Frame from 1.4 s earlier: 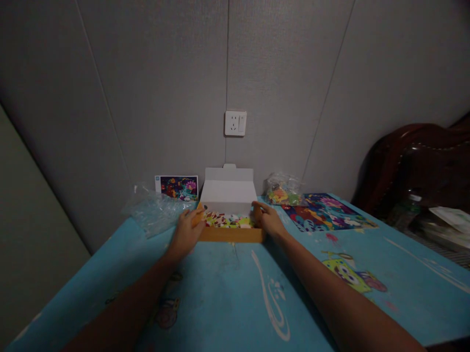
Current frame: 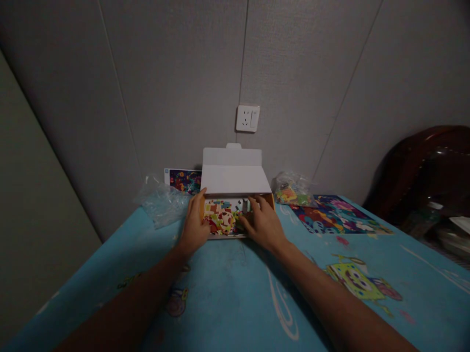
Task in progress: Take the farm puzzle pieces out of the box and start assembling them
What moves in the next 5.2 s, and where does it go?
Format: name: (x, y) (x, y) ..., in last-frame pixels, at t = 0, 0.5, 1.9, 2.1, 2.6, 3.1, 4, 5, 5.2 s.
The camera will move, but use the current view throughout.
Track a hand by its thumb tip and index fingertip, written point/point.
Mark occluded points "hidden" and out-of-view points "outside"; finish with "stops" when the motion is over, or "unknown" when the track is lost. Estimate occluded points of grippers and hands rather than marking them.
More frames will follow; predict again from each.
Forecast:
handful of mostly green puzzle pieces: (244, 219) (244, 219) (245, 213) (247, 208) (219, 257) (218, 259) (222, 262) (229, 267) (229, 267)
handful of mostly red puzzle pieces: (221, 219) (221, 219) (221, 219) (221, 219) (221, 219) (221, 219) (221, 219) (215, 214) (214, 212)
left hand: (203, 222)/(206, 189) (203, 221)/(206, 189) (206, 220)/(207, 189) (207, 219)/(207, 189) (205, 218)/(206, 189) (203, 207)/(203, 188) stops
right hand: (241, 216)/(246, 198) (241, 223)/(249, 201) (246, 217)/(250, 197) (247, 212)/(254, 193) (226, 267)/(212, 234) (216, 273)/(212, 232) (214, 275)/(213, 233) (222, 212)/(232, 197) (213, 212)/(228, 202)

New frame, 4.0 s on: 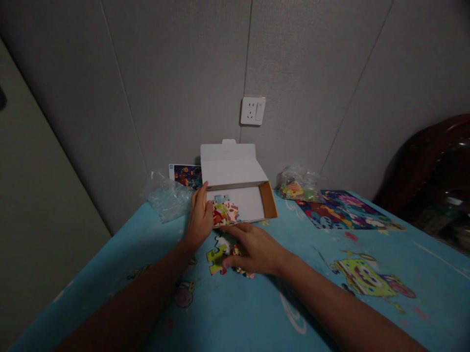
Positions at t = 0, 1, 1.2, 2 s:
right hand: (221, 268)/(219, 227) (228, 207)/(237, 191) (218, 207)/(233, 197) (217, 218)/(222, 209)

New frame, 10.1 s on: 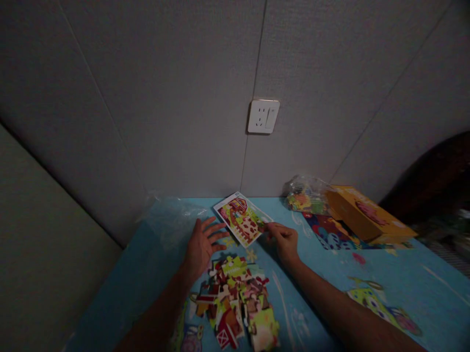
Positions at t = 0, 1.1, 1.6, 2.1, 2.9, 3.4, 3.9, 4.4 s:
puzzle reference picture card: (243, 219) (241, 195) (239, 189) stops
light green puzzle piece: hidden hidden hidden hidden (245, 260) (243, 254) (249, 240) (249, 244)
left hand: (205, 219)/(216, 219) (229, 237)/(230, 242) (228, 238)/(230, 244) (227, 239)/(230, 242) (238, 264)/(241, 249) (235, 253)/(231, 259) (236, 256)/(232, 262) (234, 252)/(231, 257)
right hand: (269, 222)/(268, 239) (258, 191)/(257, 189) (254, 196)/(252, 195) (260, 196)/(266, 190) (243, 254)/(245, 260) (244, 251)/(250, 258) (254, 237)/(256, 248) (253, 241)/(259, 245)

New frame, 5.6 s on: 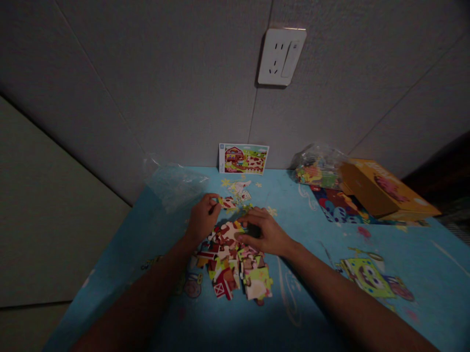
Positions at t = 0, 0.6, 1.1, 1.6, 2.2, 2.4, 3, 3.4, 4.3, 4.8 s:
handful of mostly green puzzle pieces: (253, 272) (253, 272) (253, 272) (253, 272) (250, 260) (245, 249) (253, 222) (247, 223) (246, 212) (245, 211)
handful of mostly red puzzle pieces: (224, 259) (224, 259) (224, 259) (224, 259) (221, 257) (224, 242) (237, 220) (233, 220) (228, 206) (228, 204)
pink and brown puzzle piece: (231, 232) (239, 217) (264, 201) (268, 206) (268, 206) (268, 206) hidden hidden hidden hidden
pale pink puzzle piece: hidden hidden (239, 221) (251, 209) (266, 205) (266, 205) (266, 205) (266, 205) hidden hidden
pink animal face puzzle piece: hidden hidden (228, 236) (231, 235) (206, 207) (205, 209) (225, 276) stops
left hand: (220, 205)/(219, 198) (233, 223)/(227, 227) (233, 218)/(226, 227) (234, 222)/(229, 226) (213, 194)/(208, 201) (211, 193)/(208, 198) (232, 257)/(238, 261) (243, 246)/(245, 206) (217, 227)/(230, 202) (230, 233)/(240, 211)
right hand: (237, 238)/(236, 225) (244, 218)/(251, 225) (271, 199)/(275, 202) (256, 206)/(257, 216) (218, 329)/(198, 278) (219, 283)/(205, 258) (245, 224)/(238, 206) (241, 225)/(237, 205) (244, 226)/(244, 205) (251, 211)/(251, 203)

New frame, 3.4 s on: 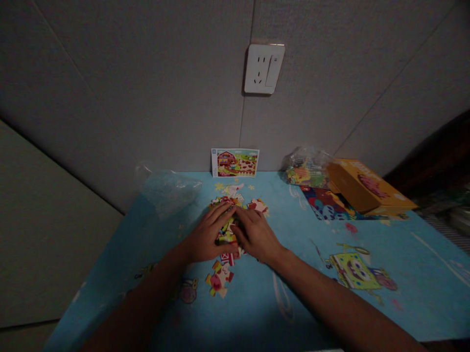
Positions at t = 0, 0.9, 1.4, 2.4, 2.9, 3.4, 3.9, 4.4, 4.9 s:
handful of mostly green puzzle pieces: (239, 225) (238, 215) (238, 214) (243, 218) stops
handful of mostly red puzzle pieces: (226, 223) (221, 210) (221, 208) (225, 210) stops
yellow-green puzzle piece: hidden hidden hidden (253, 208) (251, 209) (249, 209) (251, 206) (250, 202) (264, 212)
left hand: (236, 248)/(237, 209) (211, 231)/(223, 205) (223, 236)/(233, 214) (217, 228)/(230, 211) (219, 221)/(226, 207) (218, 219)/(224, 210) stops
right hand: (234, 227)/(230, 208) (237, 229)/(237, 208) (243, 213)/(243, 205) (254, 215)/(252, 200) (258, 215)/(253, 199) (254, 216)/(253, 199) (256, 211)/(255, 194) (256, 209)/(254, 192) (247, 222)/(243, 205)

